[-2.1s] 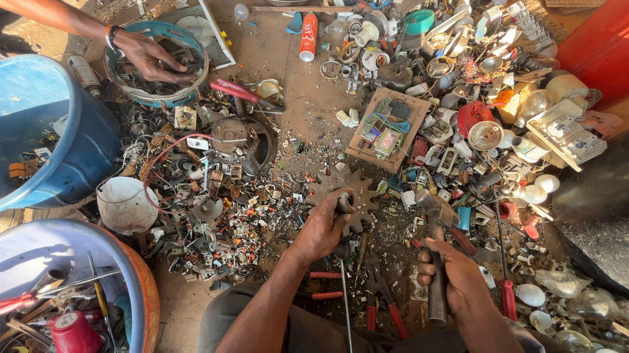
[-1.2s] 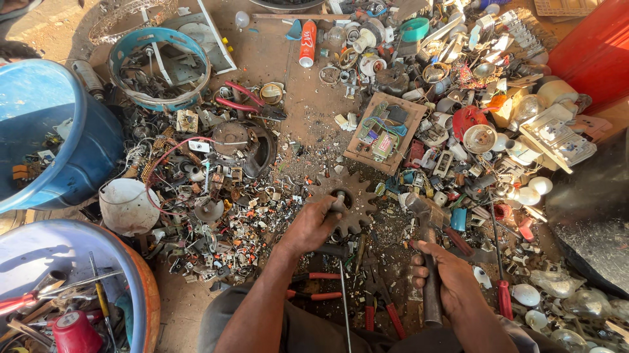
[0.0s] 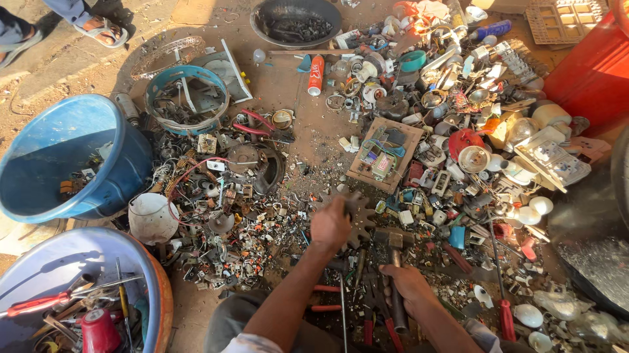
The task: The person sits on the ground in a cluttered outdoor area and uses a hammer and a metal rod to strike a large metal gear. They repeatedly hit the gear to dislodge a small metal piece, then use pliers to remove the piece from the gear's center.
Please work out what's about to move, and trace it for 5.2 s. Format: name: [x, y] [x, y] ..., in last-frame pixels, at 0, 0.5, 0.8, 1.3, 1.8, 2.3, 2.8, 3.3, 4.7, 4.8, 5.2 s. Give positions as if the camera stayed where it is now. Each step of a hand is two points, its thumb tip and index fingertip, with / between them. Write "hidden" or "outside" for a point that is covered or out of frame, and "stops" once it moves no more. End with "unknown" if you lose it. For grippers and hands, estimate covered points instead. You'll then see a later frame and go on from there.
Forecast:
hammer with metal handle: [396, 267] [394, 267] [395, 268] [394, 263] [392, 261] [391, 260] [391, 261] [399, 245] [397, 226] [397, 232] [409, 244]
short metal rod: [340, 199] [323, 230] [326, 228] [312, 207] [321, 205] [322, 207] [328, 209] [329, 212] [340, 215] [337, 206] [317, 204]
left hand: [347, 210]/[346, 206] [328, 239]/[322, 233] [331, 237]/[323, 232] [310, 203]/[317, 208] [334, 197]/[335, 215] [335, 199]/[337, 215] [343, 204]/[340, 216] [339, 211]/[345, 202] [348, 210]/[355, 215] [349, 205]/[348, 217] [330, 194]/[334, 211]
right hand: [381, 267]/[387, 274] [382, 269]/[387, 277] [382, 268]/[387, 275] [379, 265]/[387, 268] [378, 263]/[387, 268] [376, 263]/[384, 268] [376, 263]/[385, 267] [388, 252]/[389, 257] [400, 263]/[408, 228] [394, 261]/[401, 228] [408, 256]/[412, 248]

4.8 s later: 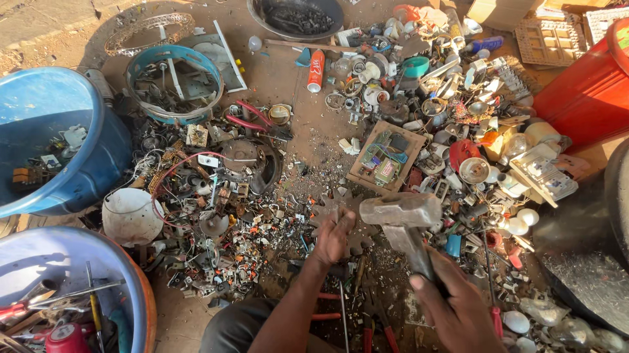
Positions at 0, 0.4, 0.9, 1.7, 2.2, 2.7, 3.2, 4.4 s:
hammer with metal handle: [415, 250] [417, 257] [405, 258] [403, 259] [401, 259] [403, 258] [389, 246] [405, 250]
short metal rod: [340, 214] [323, 213] [332, 217] [331, 217] [330, 217] [333, 222] hidden [350, 231]
left hand: [353, 213]/[351, 225] [338, 203]/[340, 220] [345, 213]/[352, 220] [346, 211]/[352, 221] [342, 210]/[348, 223] [347, 216]/[350, 219] [360, 228]/[366, 212] [356, 229]/[356, 230]
right hand: [414, 282]/[418, 245] [418, 272]/[419, 261] [402, 270]/[399, 262] [400, 271]/[400, 260] [398, 270]/[399, 262] [400, 270]/[400, 257] [395, 280]/[400, 244] [417, 289]/[421, 249]

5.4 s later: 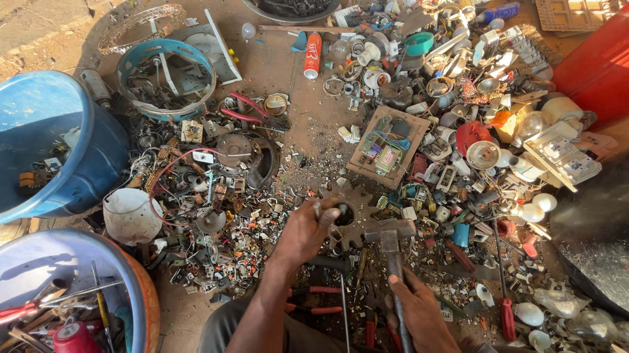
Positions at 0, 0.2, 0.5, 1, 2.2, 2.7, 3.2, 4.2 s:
hammer with metal handle: [394, 267] [394, 264] [397, 263] [395, 264] [410, 243] [439, 267] [439, 271] [454, 271]
short metal rod: [319, 211] [308, 207] [322, 206] [335, 212] [346, 221] [343, 225] stops
left hand: [334, 211]/[336, 205] [322, 203]/[328, 205] [331, 218]/[330, 211] [339, 224]/[334, 214] [342, 229]/[340, 228] [341, 230]/[337, 229] [342, 230]/[340, 229] [335, 234]/[334, 238]
right hand: [391, 275]/[392, 272] [391, 273]/[389, 272] [393, 272]/[395, 270] [392, 273]/[395, 272] [411, 284]/[417, 233] [432, 300]/[458, 242] [425, 299]/[447, 244] [444, 310]/[472, 258]

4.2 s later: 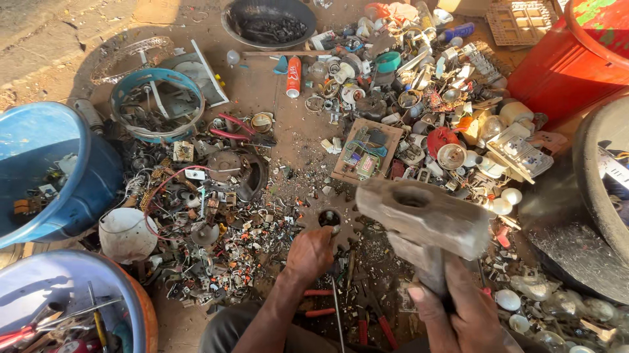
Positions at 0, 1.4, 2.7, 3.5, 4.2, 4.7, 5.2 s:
hammer with metal handle: [429, 255] [367, 252] [399, 279] [394, 279] stops
short metal rod: [334, 231] hidden hidden [316, 269] [315, 253] [316, 212] [323, 216]
left hand: [327, 237]/[326, 241] [325, 242]/[327, 245] [322, 245]/[318, 248] [314, 241]/[317, 243] [310, 229]/[312, 229] [330, 220]/[328, 217] [337, 226]/[332, 203]
right hand: [422, 290]/[443, 242] [381, 290]/[384, 249] [389, 284]/[397, 273] [381, 285]/[388, 281] [378, 284]/[387, 282] stops

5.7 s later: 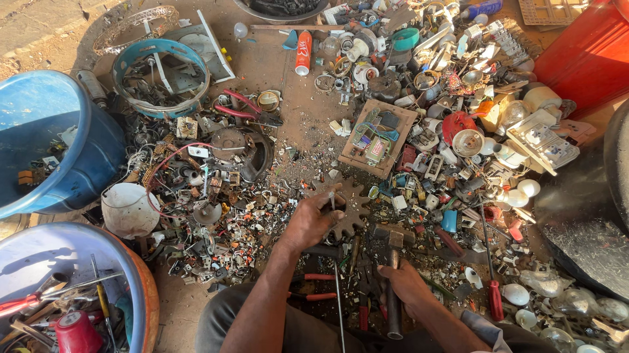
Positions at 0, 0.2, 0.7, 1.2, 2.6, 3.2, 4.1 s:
hammer with metal handle: [394, 267] [393, 265] [405, 262] [368, 215] [387, 210] [390, 218] [395, 257]
short metal rod: [332, 201] [333, 200] [340, 208] hidden [335, 212] [324, 212] [328, 210]
left hand: [344, 217]/[343, 195] [342, 216]/[343, 202] [345, 220]/[337, 216] [345, 220]/[339, 216] [338, 222]/[335, 220] [335, 226]/[332, 219] [339, 222]/[338, 216]
right hand: [380, 267]/[387, 270] [380, 267]/[388, 269] [395, 261]/[394, 260] [378, 248]/[377, 203] [389, 252]/[399, 194] [389, 263]/[409, 206] [385, 268]/[397, 247]

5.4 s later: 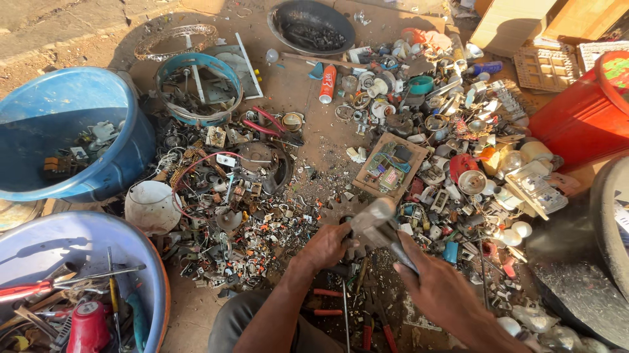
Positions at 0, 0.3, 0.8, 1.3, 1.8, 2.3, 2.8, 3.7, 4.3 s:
hammer with metal handle: [391, 243] [465, 245] [447, 239] [416, 271] [396, 253] [389, 273] [419, 276] [405, 301] [401, 296]
short metal rod: [345, 228] [349, 228] [348, 228] [352, 231] [349, 242] [342, 232] [335, 221] [334, 230] [345, 233]
left hand: [356, 243]/[354, 231] [355, 238]/[355, 232] [353, 237]/[351, 235] [357, 243]/[352, 231] [356, 247]/[352, 239] [352, 248]/[357, 235] [343, 229]/[342, 222] [342, 242]/[338, 249] [344, 243]/[340, 239]
right hand: [405, 267]/[409, 234] [449, 269]/[472, 228] [444, 274]/[462, 225] [411, 299]/[424, 264] [400, 280]/[410, 241] [398, 295]/[408, 253] [412, 293]/[423, 271] [392, 300]/[396, 298] [388, 299]/[392, 297]

